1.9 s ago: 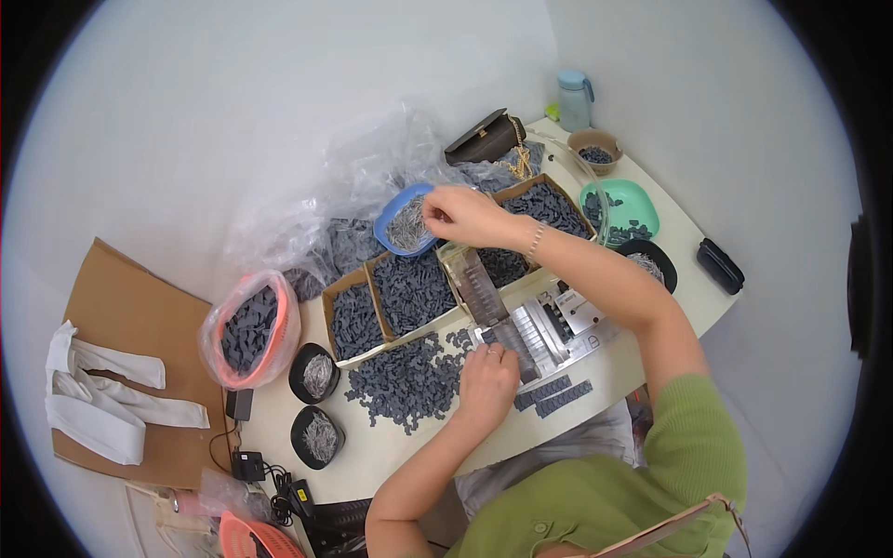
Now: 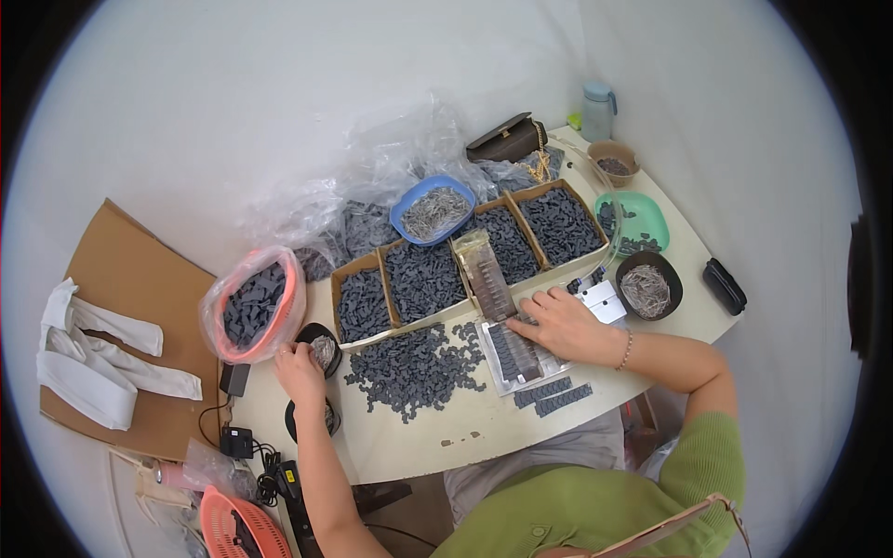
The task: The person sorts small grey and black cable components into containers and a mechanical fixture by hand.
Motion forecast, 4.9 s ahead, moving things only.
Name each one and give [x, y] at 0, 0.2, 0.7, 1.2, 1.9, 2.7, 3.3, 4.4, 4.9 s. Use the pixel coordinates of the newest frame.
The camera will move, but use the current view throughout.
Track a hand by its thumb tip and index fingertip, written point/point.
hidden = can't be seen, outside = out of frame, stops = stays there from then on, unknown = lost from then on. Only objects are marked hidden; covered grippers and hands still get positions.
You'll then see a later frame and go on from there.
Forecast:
hinged metal fixture lid: [486, 276] [486, 276] [486, 276] [486, 276] [486, 276] [486, 276] [484, 276] [516, 346] [489, 279]
left hand: [310, 353]/[309, 348] [362, 342]/[360, 331] [515, 369]/[506, 331] [527, 387]/[507, 347] [515, 364]/[510, 331] [528, 386]/[514, 351] [525, 380]/[514, 348] [479, 390]/[472, 361] [512, 383]/[508, 366]
right hand: [536, 331]/[514, 322] [542, 335]/[516, 328] [541, 347]/[520, 328] [541, 355]/[522, 334] [549, 357]/[529, 341] [550, 350]/[525, 343] [534, 307]/[505, 300] [542, 405]/[526, 395] [494, 265]/[481, 234]

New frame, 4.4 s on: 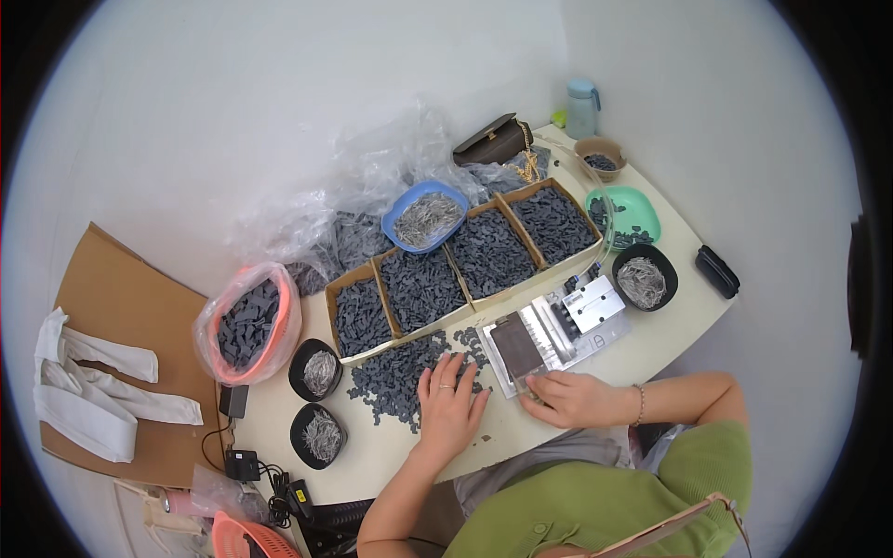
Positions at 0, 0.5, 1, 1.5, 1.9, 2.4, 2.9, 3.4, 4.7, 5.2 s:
hinged metal fixture lid: [518, 347] [486, 283] stops
grey linked strip: hidden [515, 350] [380, 306] hidden hidden hidden hidden hidden hidden hidden
left hand: [483, 394]/[474, 367] [515, 384]/[510, 368] [357, 307]/[353, 306] [348, 312]/[344, 305] [384, 315]/[380, 305] [438, 341]/[440, 330] [517, 383]/[511, 380] [474, 369]/[469, 368] [503, 380]/[504, 364] [457, 347]/[456, 343]
right hand: [548, 404]/[531, 395] [489, 269]/[474, 238] [559, 239]/[558, 235] [544, 289]/[536, 292] [539, 354]/[530, 351] [530, 351]/[519, 347] [528, 360]/[518, 355] [534, 394]/[519, 382] [524, 357]/[516, 351] [528, 361]/[514, 358]

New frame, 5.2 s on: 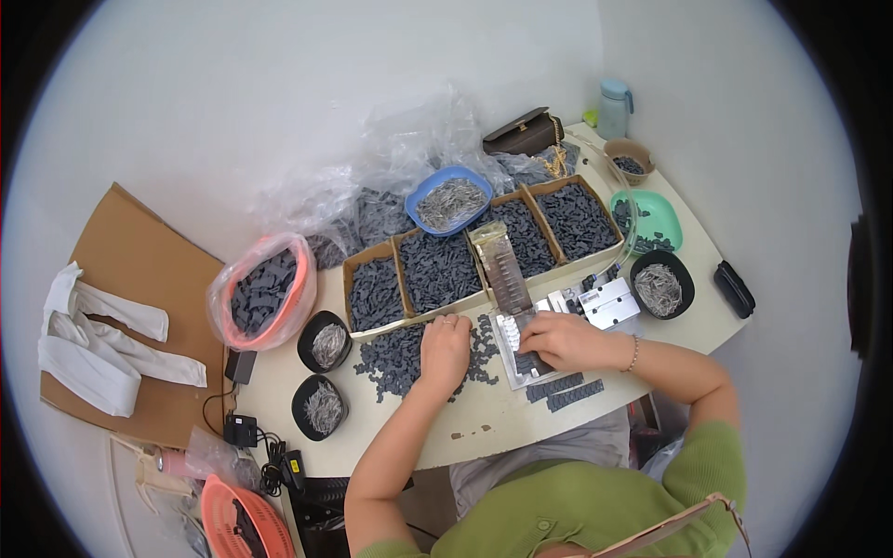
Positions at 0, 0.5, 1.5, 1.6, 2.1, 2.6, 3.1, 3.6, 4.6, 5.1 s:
left hand: [468, 334]/[467, 330] [449, 339]/[452, 334] [501, 359]/[507, 347] [513, 367]/[519, 351] [477, 362]/[489, 347] [459, 338]/[462, 333] [513, 351]/[515, 340] [475, 326]/[480, 315] [513, 330]/[504, 327] [510, 353]/[504, 338]
right hand: [538, 355]/[523, 350] [476, 338]/[473, 336] [504, 323]/[502, 319] [521, 329]/[518, 324] [535, 358]/[523, 345] [490, 355]/[483, 345] [527, 331]/[523, 324] [527, 348]/[520, 337] [665, 237]/[653, 230] [543, 305]/[541, 298]

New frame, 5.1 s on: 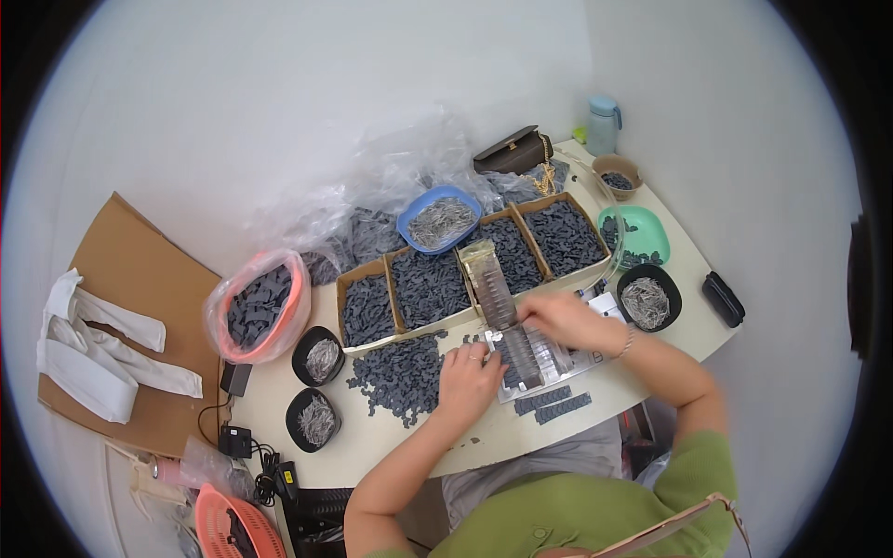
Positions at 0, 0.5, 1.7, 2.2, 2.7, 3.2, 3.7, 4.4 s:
left hand: [500, 367]/[494, 353] [320, 403]/[313, 397] [316, 414]/[311, 411] [408, 400]/[407, 400] [507, 378]/[506, 371] [327, 367]/[323, 365] [322, 364]/[319, 362] [444, 365]/[442, 355]
right hand: [532, 320]/[530, 313] [510, 346]/[508, 341] [644, 299]/[645, 294] [539, 376]/[539, 369] [554, 388]/[539, 369] [546, 393]/[537, 372] [446, 237]/[446, 231] [467, 223]/[466, 223]

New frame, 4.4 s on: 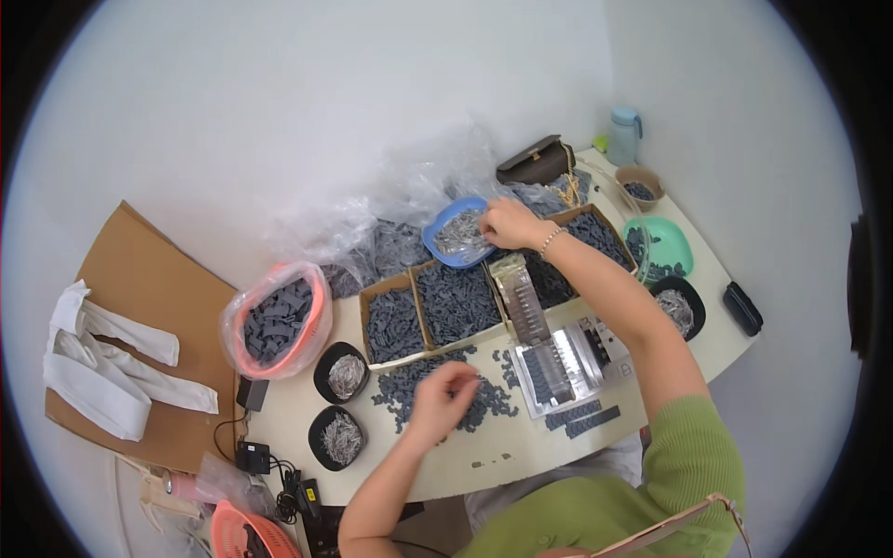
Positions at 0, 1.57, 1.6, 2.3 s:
left hand: [472, 381]/[469, 371] [546, 386]/[529, 349] [546, 387]/[530, 349] [551, 397]/[541, 361]
right hand: [489, 235]/[488, 235] [563, 368]/[549, 350] stops

